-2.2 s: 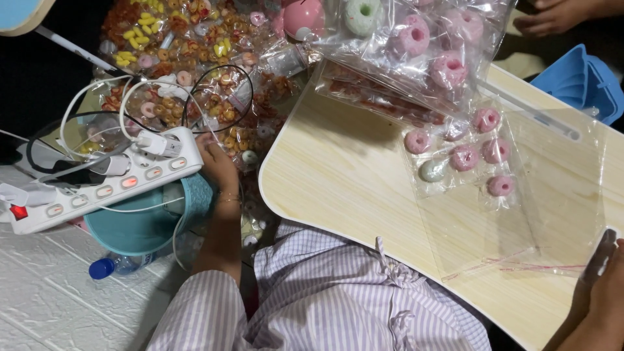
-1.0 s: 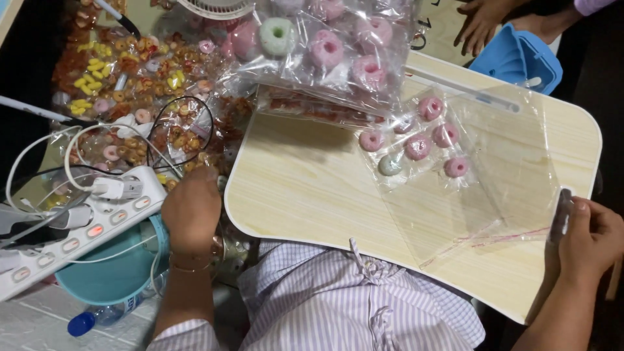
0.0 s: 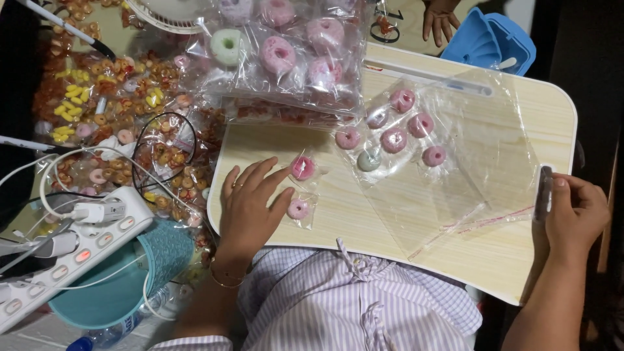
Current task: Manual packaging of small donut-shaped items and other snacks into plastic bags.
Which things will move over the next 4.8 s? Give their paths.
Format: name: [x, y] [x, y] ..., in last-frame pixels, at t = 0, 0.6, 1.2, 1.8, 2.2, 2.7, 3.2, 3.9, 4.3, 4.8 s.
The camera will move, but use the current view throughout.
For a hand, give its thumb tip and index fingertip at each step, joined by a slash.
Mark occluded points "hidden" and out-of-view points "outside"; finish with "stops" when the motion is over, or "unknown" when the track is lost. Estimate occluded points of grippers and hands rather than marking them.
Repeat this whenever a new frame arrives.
wrapped pink mini donut: [303, 168] [405, 181] [423, 165] [405, 171] [398, 173] [401, 184] [395, 184] [412, 171] [423, 170] [418, 167]
left hand: [290, 193]/[286, 174] [374, 172]/[386, 164] [411, 162]/[414, 149] [412, 168]/[416, 154] [393, 149]/[405, 148] [411, 164]/[419, 161] [406, 158]/[411, 160] [413, 174]/[418, 153] [418, 182]/[423, 151] [415, 175]/[414, 172]
right hand: [560, 181]/[558, 181] [514, 177]/[518, 168] [428, 167]/[438, 144] [419, 181]/[420, 180] [417, 181]/[418, 185] [414, 184]/[420, 183] [415, 184]/[417, 170] [416, 183]/[419, 178] [419, 181]/[426, 184] [417, 185]/[433, 191]

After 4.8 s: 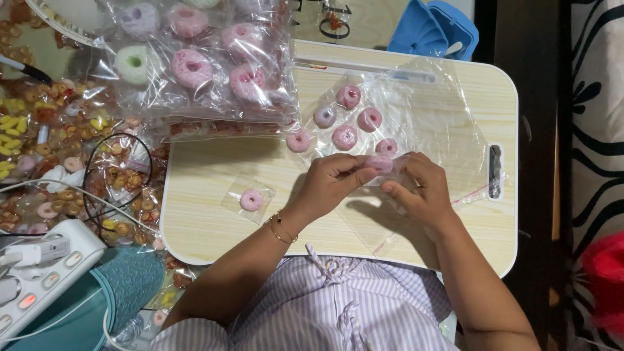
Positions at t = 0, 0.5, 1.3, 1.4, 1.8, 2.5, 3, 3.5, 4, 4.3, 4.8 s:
wrapped pink mini donut: [378, 164] [471, 142] [400, 209] [397, 206] [386, 195] [365, 172] [364, 176] [367, 175] [367, 172] [366, 162] [366, 162]
left hand: [373, 174]/[373, 171] [398, 230]/[400, 184] [392, 215]/[407, 183] [392, 216]/[408, 183] [395, 217]/[411, 181] [351, 171]/[356, 138] [357, 181]/[363, 154] [357, 181]/[363, 153] [357, 179]/[365, 150] [359, 183]/[371, 155] [359, 181]/[372, 155]
right hand: [378, 183]/[395, 186] [469, 156]/[468, 144] [406, 211]/[400, 208] [395, 208]/[392, 203] [391, 194]/[392, 179] [379, 201]/[361, 178] [368, 201]/[378, 164] [381, 214]/[380, 174] [377, 214]/[372, 175] [371, 209]/[366, 170] [375, 211]/[382, 170]

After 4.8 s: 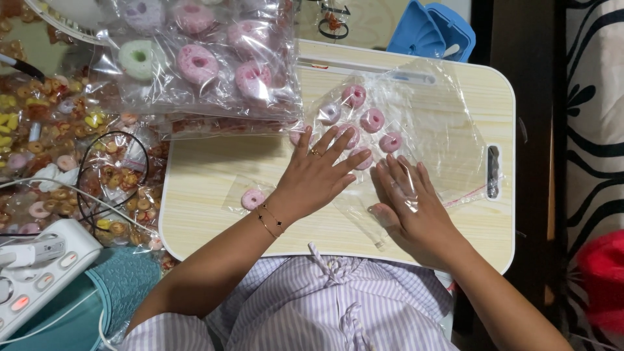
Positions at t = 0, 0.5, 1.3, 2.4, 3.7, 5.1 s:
wrapped pink mini donut: [362, 159] [362, 159] [362, 159] [362, 159] [360, 161] [368, 145]
left hand: [354, 177]/[368, 151] [353, 177]/[366, 148] [356, 181]/[368, 152] [356, 180]/[360, 142] [362, 189]/[362, 145] [362, 197]/[361, 148]
right hand: [370, 207]/[378, 166] [478, 173]/[469, 167] [465, 160]/[447, 163] [389, 212]/[397, 209] [353, 202]/[354, 169] [363, 186]/[362, 152]

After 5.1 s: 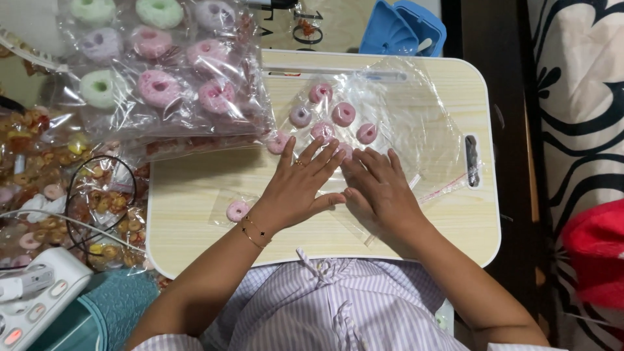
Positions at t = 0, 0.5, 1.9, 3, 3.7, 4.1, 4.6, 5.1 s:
wrapped pink mini donut: [343, 153] [329, 157] stops
wrapped pink mini donut: [238, 211] [238, 211] [245, 209] [363, 158] [362, 144] [345, 184] [432, 192] [422, 202]
left hand: [346, 202]/[342, 153] [346, 201]/[346, 150] [246, 218]/[231, 208] [361, 178]/[357, 152] [357, 190]/[353, 138] [336, 191]/[340, 165] [370, 229]/[367, 191] [368, 226]/[357, 182]
right hand: [346, 192]/[342, 158] [459, 175]/[453, 176] [491, 154]/[487, 162] [376, 164]/[372, 142] [356, 172]/[369, 159] [386, 181]/[390, 151] [452, 185]/[440, 175] [435, 188]/[429, 187]

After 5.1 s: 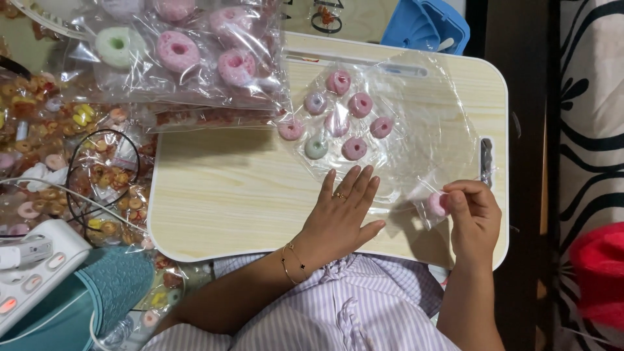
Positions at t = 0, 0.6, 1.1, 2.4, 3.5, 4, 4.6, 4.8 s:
wrapped pink mini donut: [438, 204] [374, 199] [389, 182] [383, 132] [366, 145] [374, 149] [382, 157] [382, 158]
left hand: [382, 224]/[375, 179] [374, 205]/[361, 221] [368, 176]/[371, 169] [369, 162]/[373, 130] [373, 151]/[363, 156] [375, 159]/[368, 156] [380, 167]/[372, 163] [380, 167]/[372, 164]
right hand: [455, 191]/[448, 189] [380, 208]/[398, 177] [398, 187]/[399, 171] [373, 156]/[374, 143] [378, 154]/[385, 142] [381, 157]/[380, 148] [388, 161]/[385, 161] [389, 163]/[387, 163]

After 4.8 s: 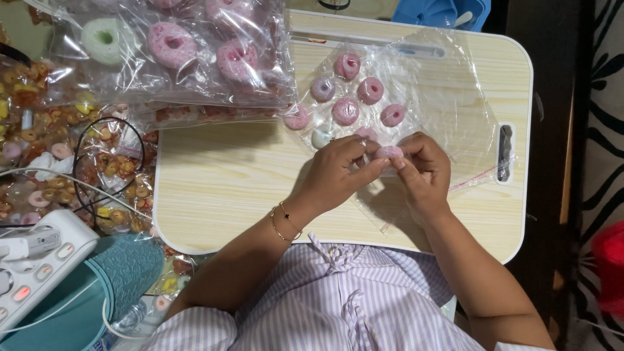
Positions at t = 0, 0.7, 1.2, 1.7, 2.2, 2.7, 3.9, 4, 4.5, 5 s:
wrapped pink mini donut: [389, 153] [384, 146] [387, 150] [383, 160] [385, 145] [383, 148] [391, 143] [391, 143] [383, 145] [371, 146]
left hand: [386, 164]/[378, 160] [382, 156]/[375, 150] [381, 159]/[380, 153] [382, 163]/[377, 160] [380, 153]/[375, 147] [381, 159]/[372, 152] [379, 151]/[368, 154] [381, 153]/[370, 153] [379, 153]/[372, 139] [385, 156]/[374, 143]
right hand: [396, 159]/[393, 158] [388, 157]/[384, 143] [390, 156]/[387, 145] [386, 159]/[383, 155] [395, 147]/[399, 136] [389, 154]/[386, 140] [389, 151]/[388, 142] [389, 150]/[388, 141] [379, 158]/[381, 149] [385, 153]/[379, 147]

